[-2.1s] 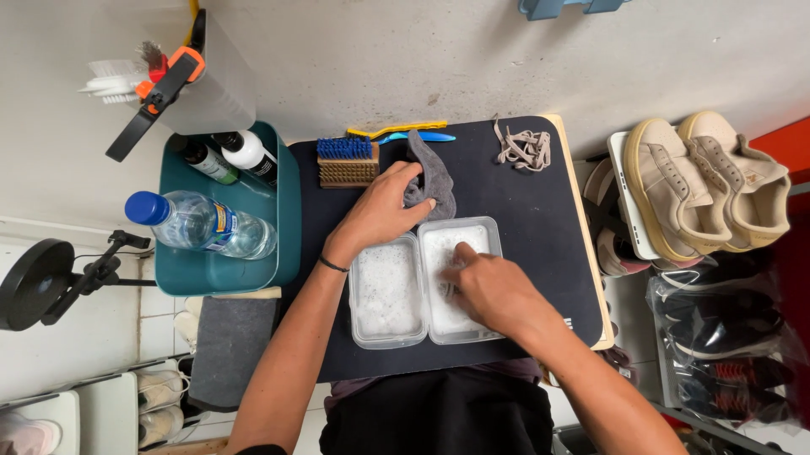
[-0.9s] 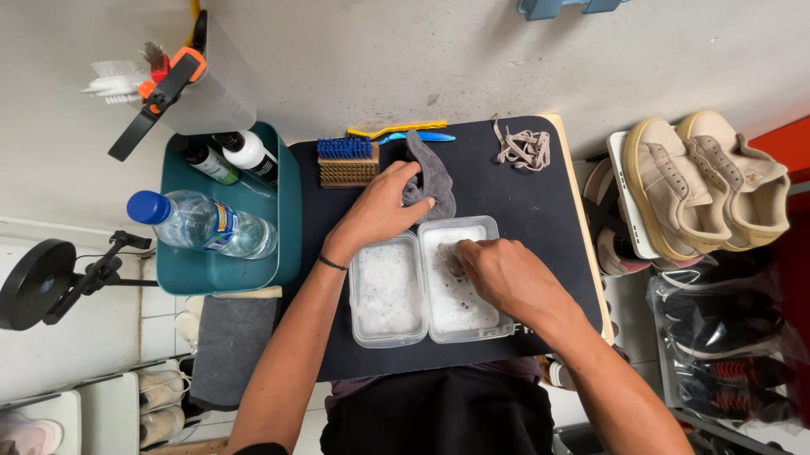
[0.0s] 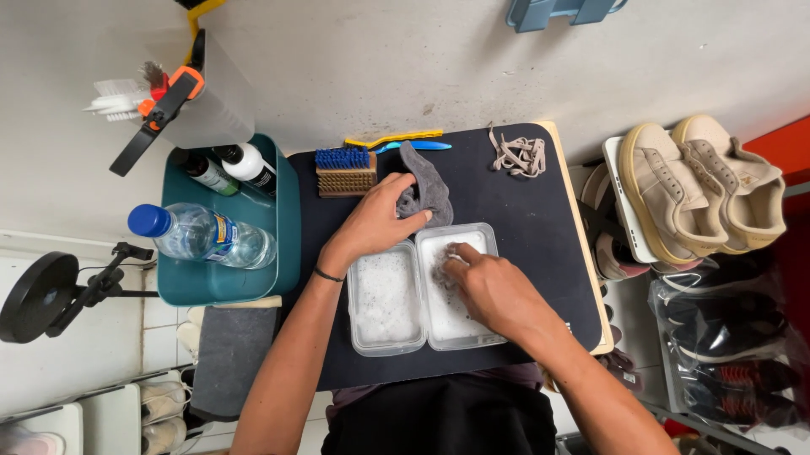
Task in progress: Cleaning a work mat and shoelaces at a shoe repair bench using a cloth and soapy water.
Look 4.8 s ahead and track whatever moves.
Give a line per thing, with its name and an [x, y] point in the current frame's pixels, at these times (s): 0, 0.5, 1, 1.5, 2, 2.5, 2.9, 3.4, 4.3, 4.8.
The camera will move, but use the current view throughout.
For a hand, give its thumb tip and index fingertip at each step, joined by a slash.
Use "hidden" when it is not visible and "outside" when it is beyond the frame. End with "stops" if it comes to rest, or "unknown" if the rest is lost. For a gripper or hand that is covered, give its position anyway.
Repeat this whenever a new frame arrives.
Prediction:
left hand: [430, 215]/[416, 181] [432, 218]/[420, 185] [443, 207]/[419, 182] [428, 192]/[418, 166] [414, 199]/[408, 171] [435, 229]/[443, 201] [438, 230]/[448, 206] [440, 229]/[451, 205] [445, 223]/[456, 201] [447, 224]/[455, 203]
right hand: [468, 285]/[453, 275] [472, 279]/[465, 274] [454, 294]/[445, 276] [449, 295]/[437, 270] [453, 280]/[444, 263] [462, 257]/[442, 254] [442, 240]/[450, 266] [451, 224]/[444, 261] [449, 245]/[462, 272] [449, 237]/[461, 273]

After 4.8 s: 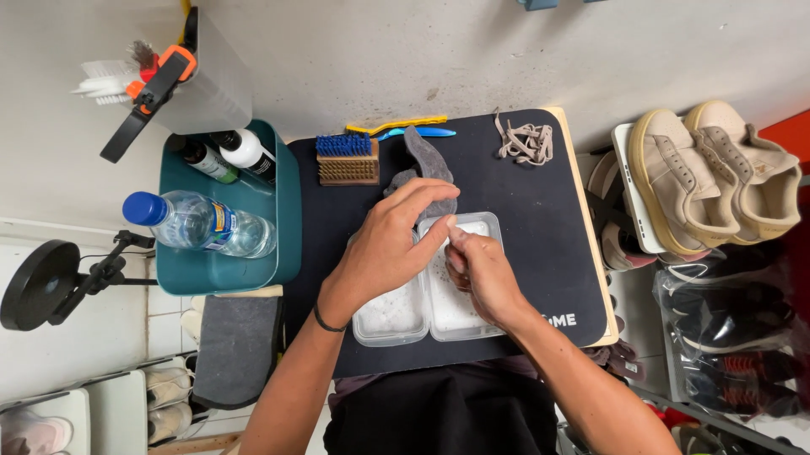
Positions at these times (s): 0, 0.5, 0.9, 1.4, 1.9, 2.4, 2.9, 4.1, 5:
gray cloth: [430, 168] [430, 168] [430, 168] [430, 168] [430, 168] [430, 168] [430, 168] [436, 179] [435, 152]
left hand: [449, 218]/[458, 196] [446, 216]/[454, 195] [444, 215]/[450, 195] [445, 213]/[454, 192] [446, 214]/[455, 192] [446, 211]/[452, 191] [445, 211]/[453, 191] [426, 171]/[419, 167] [412, 130]/[440, 110]
right hand: [452, 231]/[464, 268] [451, 263]/[445, 255] [445, 238]/[432, 240] [466, 216]/[469, 270] [457, 226]/[468, 273] [461, 218]/[473, 266] [461, 219]/[468, 263] [449, 271]/[454, 238] [430, 194]/[435, 168]

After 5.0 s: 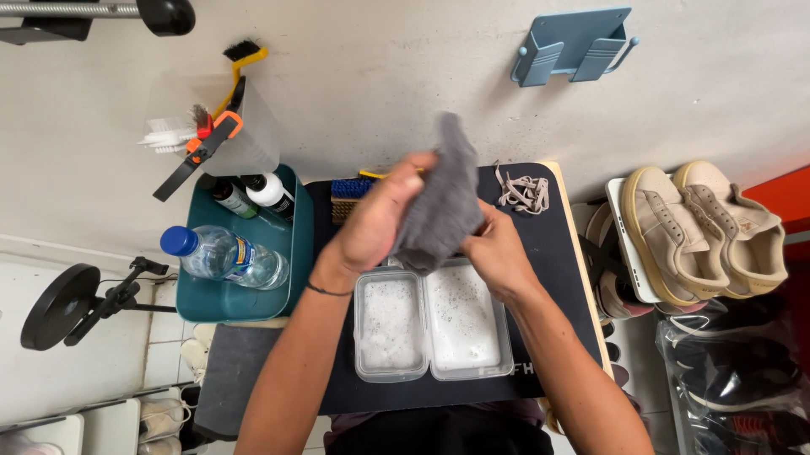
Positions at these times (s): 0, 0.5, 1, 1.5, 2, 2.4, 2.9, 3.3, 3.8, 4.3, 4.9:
gray cloth: [440, 200] [483, 216] [418, 163] [467, 194] [464, 197] [417, 184] [427, 199] [429, 199] [425, 203] [449, 189] [451, 213]
left hand: [422, 179]/[446, 164] [465, 180]/[449, 146] [384, 130]/[378, 111] [467, 183]/[458, 163] [445, 181]/[448, 174] [351, 146]/[396, 140] [389, 160]/[444, 150] [402, 175]/[435, 167] [386, 156]/[413, 176] [417, 173]/[458, 154] [421, 180]/[430, 164]
right hand: [436, 234]/[440, 211] [431, 192]/[432, 180] [491, 175]/[485, 165] [469, 176]/[467, 149] [503, 161]/[475, 177] [503, 157]/[503, 154] [526, 142]/[457, 110] [525, 142]/[470, 109] [518, 133]/[476, 119] [467, 161]/[459, 144] [497, 134]/[473, 170]

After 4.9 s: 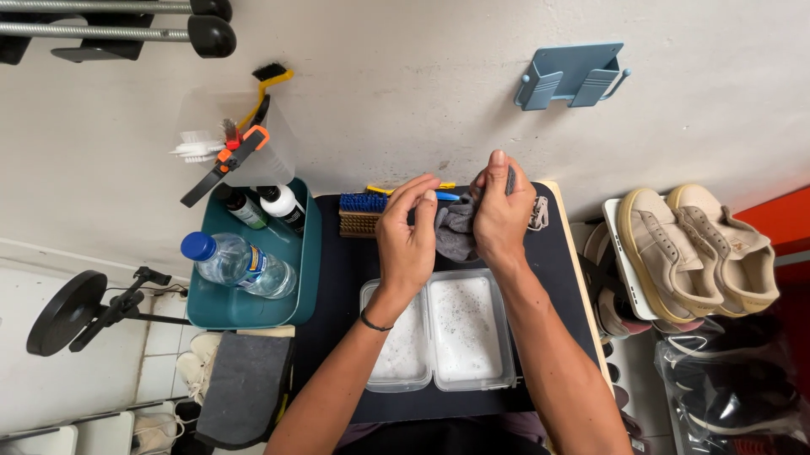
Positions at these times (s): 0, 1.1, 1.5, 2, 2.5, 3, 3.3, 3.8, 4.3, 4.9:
gray cloth: [458, 225] [436, 203] [454, 197] [466, 206] [457, 211] [453, 202] [454, 208] [461, 216] [448, 209] [442, 204]
left hand: [431, 193]/[440, 178] [414, 173]/[430, 191] [451, 184]/[456, 189] [447, 182]/[445, 183] [447, 176]/[461, 198] [435, 165]/[446, 187] [439, 181]/[443, 194] [456, 200]/[457, 191] [439, 186]/[437, 177] [412, 165]/[395, 172]
right hand: [502, 153]/[479, 185] [480, 187]/[473, 146] [479, 183]/[460, 181] [495, 176]/[471, 188] [489, 191]/[485, 177] [448, 216]/[446, 175] [474, 199]/[463, 181] [501, 178]/[475, 200] [489, 174]/[470, 167] [479, 188]/[484, 181]

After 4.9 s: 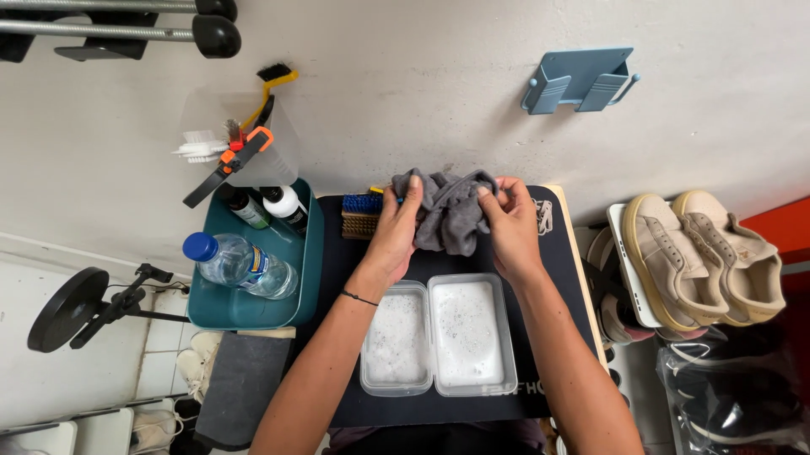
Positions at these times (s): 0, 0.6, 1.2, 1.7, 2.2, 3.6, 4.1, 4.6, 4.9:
beige shoelace: hidden [441, 192] [462, 196] [510, 201] [528, 206] hidden hidden hidden hidden
left hand: [418, 170]/[399, 176] [437, 176]/[432, 176] [440, 191]/[442, 193] [436, 219]/[433, 215] [441, 232]/[443, 214] [410, 197]/[417, 189] [402, 173]/[390, 192] [431, 179]/[421, 199] [449, 176]/[443, 173]
right hand: [485, 194]/[490, 187] [482, 187]/[493, 177] [465, 201]/[466, 188] [526, 188]/[514, 186] [537, 214]/[544, 203] [488, 209]/[504, 174] [465, 235]/[471, 215] [456, 192]/[472, 177] [479, 164]/[450, 158]

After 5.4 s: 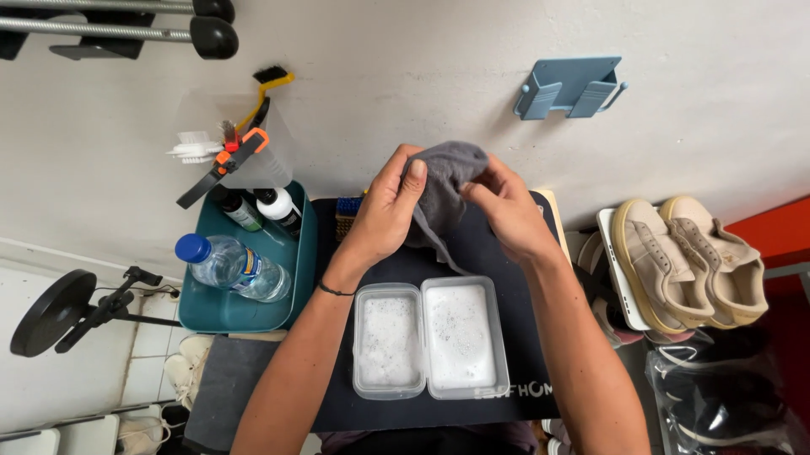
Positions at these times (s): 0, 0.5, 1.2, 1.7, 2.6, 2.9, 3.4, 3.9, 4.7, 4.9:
gray cloth: [444, 192] [444, 177] [443, 207] [444, 219] [451, 219] [450, 210] [448, 212] [457, 224] [457, 214] [458, 221]
left hand: [418, 162]/[438, 177] [405, 151]/[407, 149] [423, 178]/[412, 157] [416, 181]/[399, 182] [424, 209]/[422, 195] [407, 176]/[405, 171] [420, 200]/[412, 171] [413, 228]/[428, 224] [366, 190]/[411, 144] [381, 198]/[421, 149]
right hand: [460, 187]/[452, 153] [487, 133]/[480, 124] [482, 180]/[488, 154] [498, 189]/[485, 174] [483, 211]/[491, 200] [490, 176]/[490, 172] [457, 219]/[469, 186] [502, 203]/[500, 199] [479, 211]/[464, 194] [484, 218]/[472, 198]

